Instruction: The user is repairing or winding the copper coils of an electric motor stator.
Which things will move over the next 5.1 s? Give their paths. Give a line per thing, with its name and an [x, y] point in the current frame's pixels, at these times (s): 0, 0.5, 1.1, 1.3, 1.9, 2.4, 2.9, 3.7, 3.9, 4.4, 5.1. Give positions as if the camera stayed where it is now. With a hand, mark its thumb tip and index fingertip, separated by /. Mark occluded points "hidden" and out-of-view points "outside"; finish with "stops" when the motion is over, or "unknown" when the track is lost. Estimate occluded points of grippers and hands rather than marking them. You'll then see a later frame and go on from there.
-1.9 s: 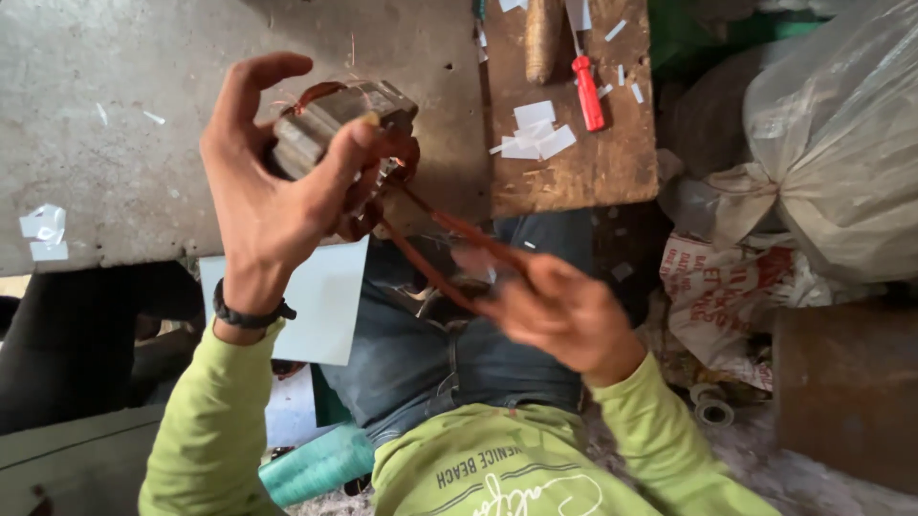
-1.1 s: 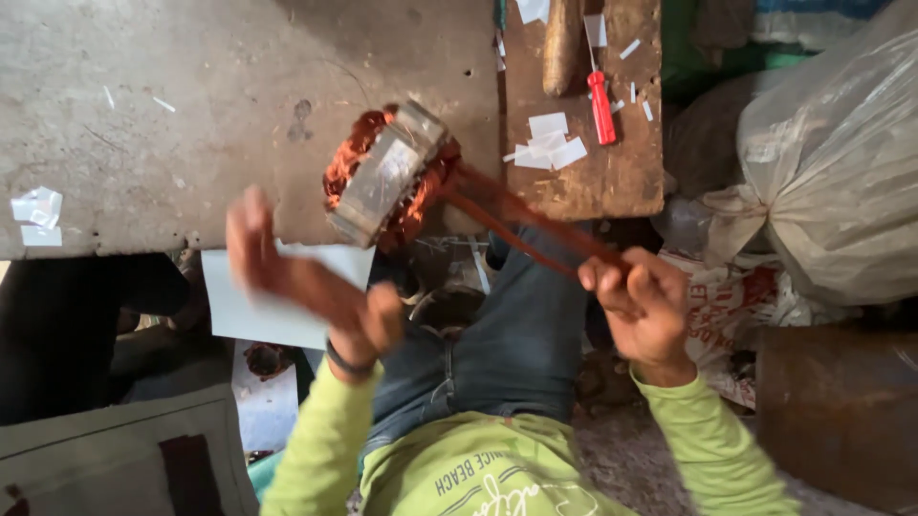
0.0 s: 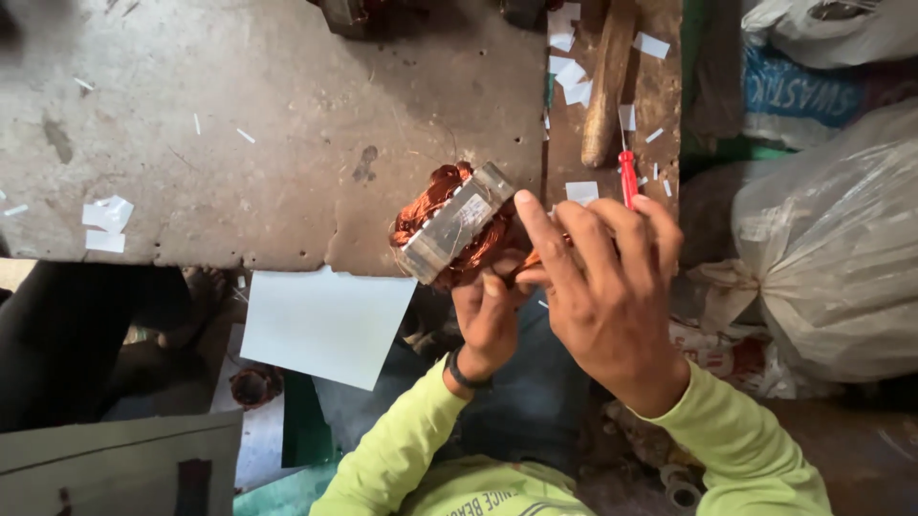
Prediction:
motor stator with copper windings: [456, 225] [456, 210] [450, 236] [450, 237] [458, 229] [443, 225] stops
copper wire coil loop: [531, 259] [542, 236] [522, 217] [516, 214] [519, 216] [521, 217] [533, 224] stops
left hand: [487, 279]/[518, 261] [452, 288]/[376, 154] [371, 242]/[388, 239] [418, 244]/[432, 262] [444, 245]/[469, 237] [416, 252]/[420, 252] [409, 227]/[413, 221] [416, 214]/[412, 207] [422, 219]/[421, 201] [421, 222]/[422, 211] [394, 231]/[410, 220]
right hand: [521, 267]/[525, 198] [519, 241]/[552, 162] [528, 205]/[530, 147] [514, 202]/[513, 144] [533, 246]/[522, 219] [533, 227]/[527, 221] [511, 241]/[527, 243] [503, 245]/[505, 232] [500, 242]/[509, 236] [489, 247]/[509, 254] [493, 253]/[502, 248]

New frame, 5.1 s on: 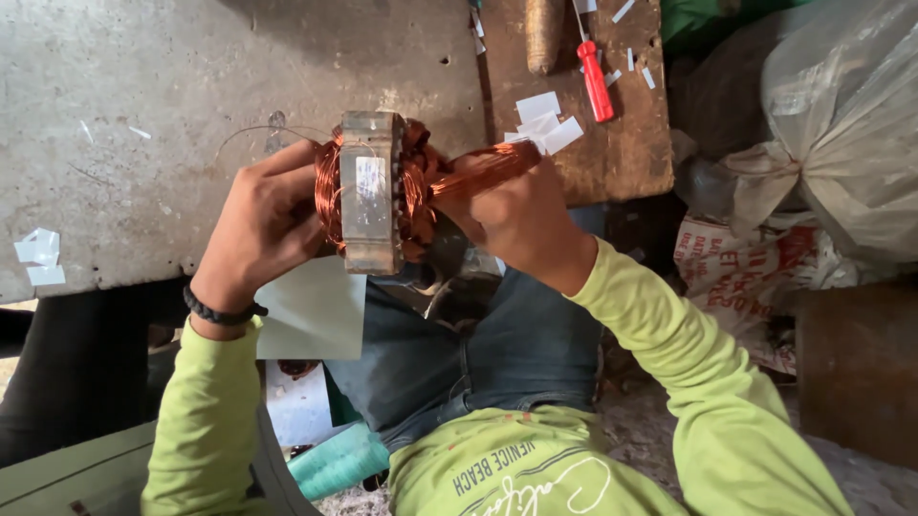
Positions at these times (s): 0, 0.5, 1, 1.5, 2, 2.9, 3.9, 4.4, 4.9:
motor stator with copper windings: [372, 191] [377, 191] [371, 191] [377, 188] [377, 190] [375, 191] [384, 195] [386, 189] [401, 163]
copper wire coil loop: [485, 171] [492, 168] [487, 169] [487, 169] [487, 169] [490, 165] [480, 157] [451, 257] [451, 257]
small white insulation paper piece: hidden [568, 132] [575, 166] [581, 197] hidden hidden hidden hidden hidden
left hand: [325, 211]/[339, 194] [335, 207]/[341, 188] [355, 227]/[355, 191] [342, 209]/[348, 187] [341, 211]/[342, 190] [332, 214]/[347, 185] [339, 213]/[340, 197] [337, 205]/[331, 195] [351, 193]/[369, 184]
right hand: [441, 209]/[450, 200] [438, 209]/[451, 192] [567, 175]/[565, 150] [601, 199]/[588, 190] [597, 199]/[574, 195] [445, 199]/[451, 189] [440, 208]/[445, 192] [399, 280]/[423, 245] [414, 201]/[418, 189]

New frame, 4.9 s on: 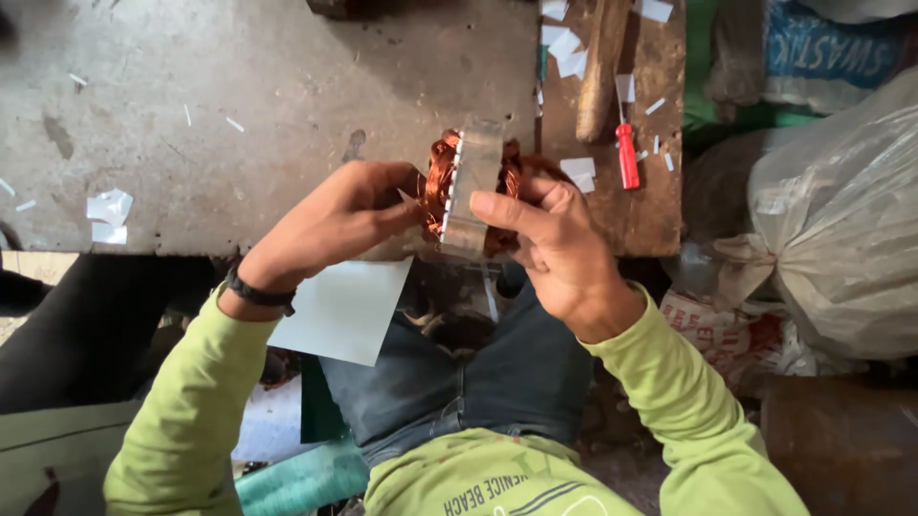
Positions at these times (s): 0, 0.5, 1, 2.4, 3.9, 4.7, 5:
motor stator with copper windings: [472, 191] [454, 183] [447, 174] [455, 179] [453, 180] [457, 179] [461, 179]
left hand: [426, 206]/[438, 203] [413, 179]/[432, 196] [415, 164]/[423, 155] [408, 174]/[416, 167] [417, 180]/[429, 168] [428, 173]/[441, 159] [426, 179]/[441, 162]
right hand: [479, 223]/[483, 214] [480, 230]/[490, 244] [527, 214]/[535, 201] [498, 224]/[500, 205] [496, 215]/[498, 203] [476, 240]/[502, 234] [487, 240]/[491, 219]

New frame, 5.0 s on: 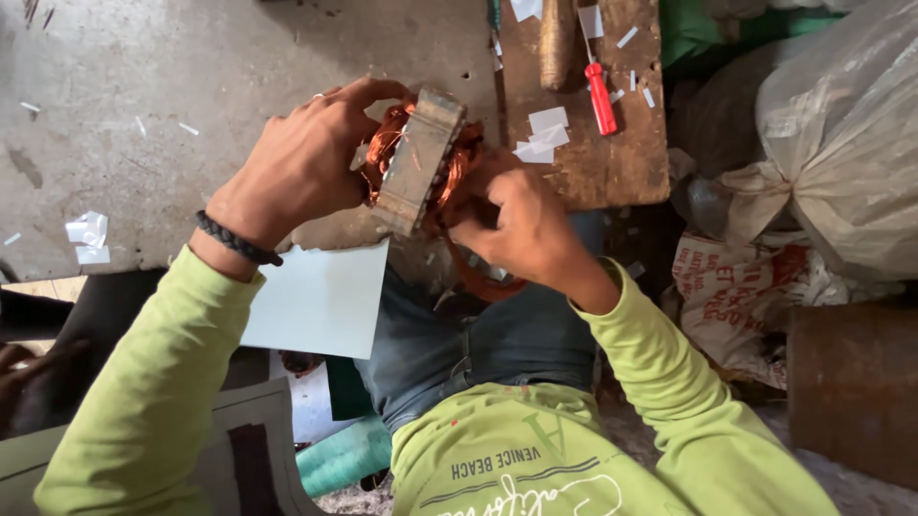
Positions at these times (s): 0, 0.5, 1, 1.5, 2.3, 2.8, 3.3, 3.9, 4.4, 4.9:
motor stator with copper windings: [419, 159] [418, 161] [421, 164] [415, 162] [413, 168] [384, 201] [389, 182] [392, 188] [405, 190] [390, 186]
copper wire coil loop: [480, 280] [480, 280] [480, 280] [480, 280] [480, 280] [480, 280] [496, 158] [496, 137] [496, 137] [499, 129]
left hand: [382, 165]/[395, 145] [383, 166]/[389, 146] [366, 161]/[377, 127] [365, 157]/[370, 134] [359, 180]/[390, 163] [371, 165]/[340, 148] [377, 173]/[362, 173] [382, 182]/[371, 187] [378, 180]/[366, 193] [376, 179]/[370, 186]
right hand: [456, 220]/[458, 197] [478, 218]/[497, 215] [487, 208]/[511, 200] [463, 187]/[491, 171] [428, 196]/[420, 180] [404, 261]/[413, 230] [514, 119]/[503, 167] [482, 183]/[481, 170] [474, 212]/[456, 193] [555, 155]/[532, 118]

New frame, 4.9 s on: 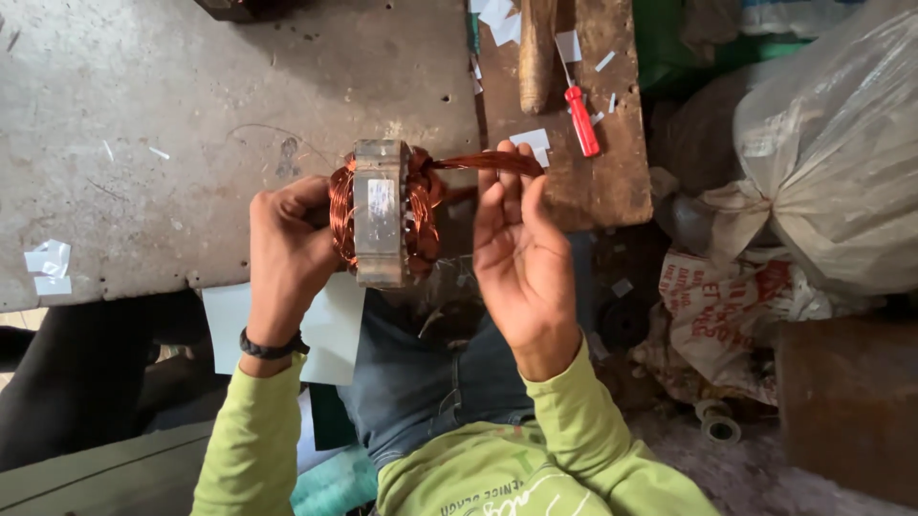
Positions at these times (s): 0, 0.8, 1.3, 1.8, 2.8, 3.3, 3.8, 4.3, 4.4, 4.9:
copper wire coil loop: [491, 162] [468, 210] [453, 199] hidden hidden hidden hidden hidden hidden hidden
left hand: [368, 206]/[361, 212] [374, 204]/[363, 188] [385, 250]/[379, 251] [360, 247]/[377, 244] [347, 236]/[369, 237] [353, 238]/[359, 231] [377, 235]/[376, 214] [384, 227]/[379, 214] [385, 224]/[384, 203] [393, 223]/[385, 197]
right hand: [546, 182]/[523, 145] [487, 243]/[461, 233] [462, 250]/[448, 236] [465, 222]/[474, 216] [462, 222]/[465, 212] [469, 211]/[477, 208] [458, 217]/[458, 205] [454, 226]/[454, 205] [455, 219]/[455, 198] [460, 232]/[458, 208]

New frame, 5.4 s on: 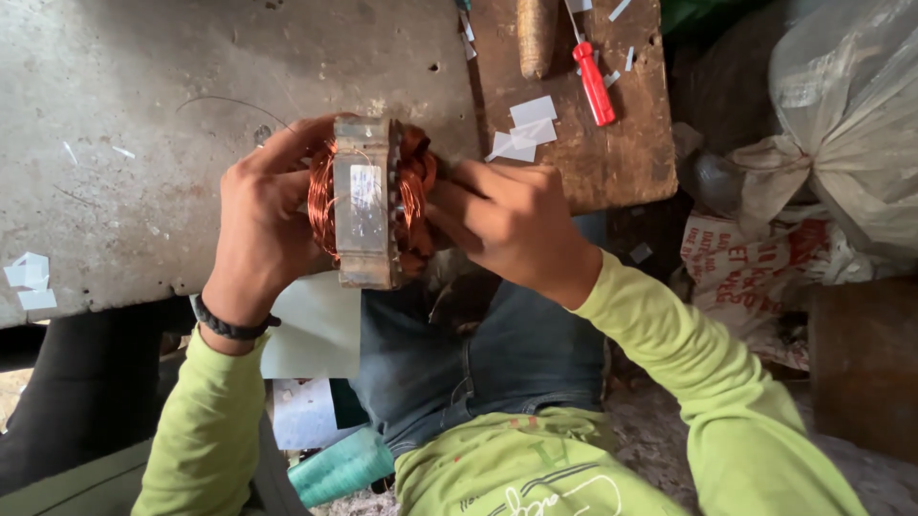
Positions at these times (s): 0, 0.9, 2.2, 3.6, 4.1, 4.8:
motor stator with copper windings: [367, 202] [367, 204] [360, 198] [360, 190] [348, 180] [355, 183]
red-handled screwdriver: [591, 76] [591, 76] [591, 76] [623, 216] [561, 220] [471, 226]
left hand: [363, 205]/[362, 162] [344, 199]/[345, 190] [343, 202]/[341, 192] [327, 248]/[342, 163] [313, 184]/[335, 159] [343, 183]/[354, 148]
right hand: [432, 210]/[432, 190] [442, 201]/[434, 191] [442, 208]/[432, 190] [651, 204]/[627, 160] [439, 227]/[434, 207] [477, 240]/[437, 216]

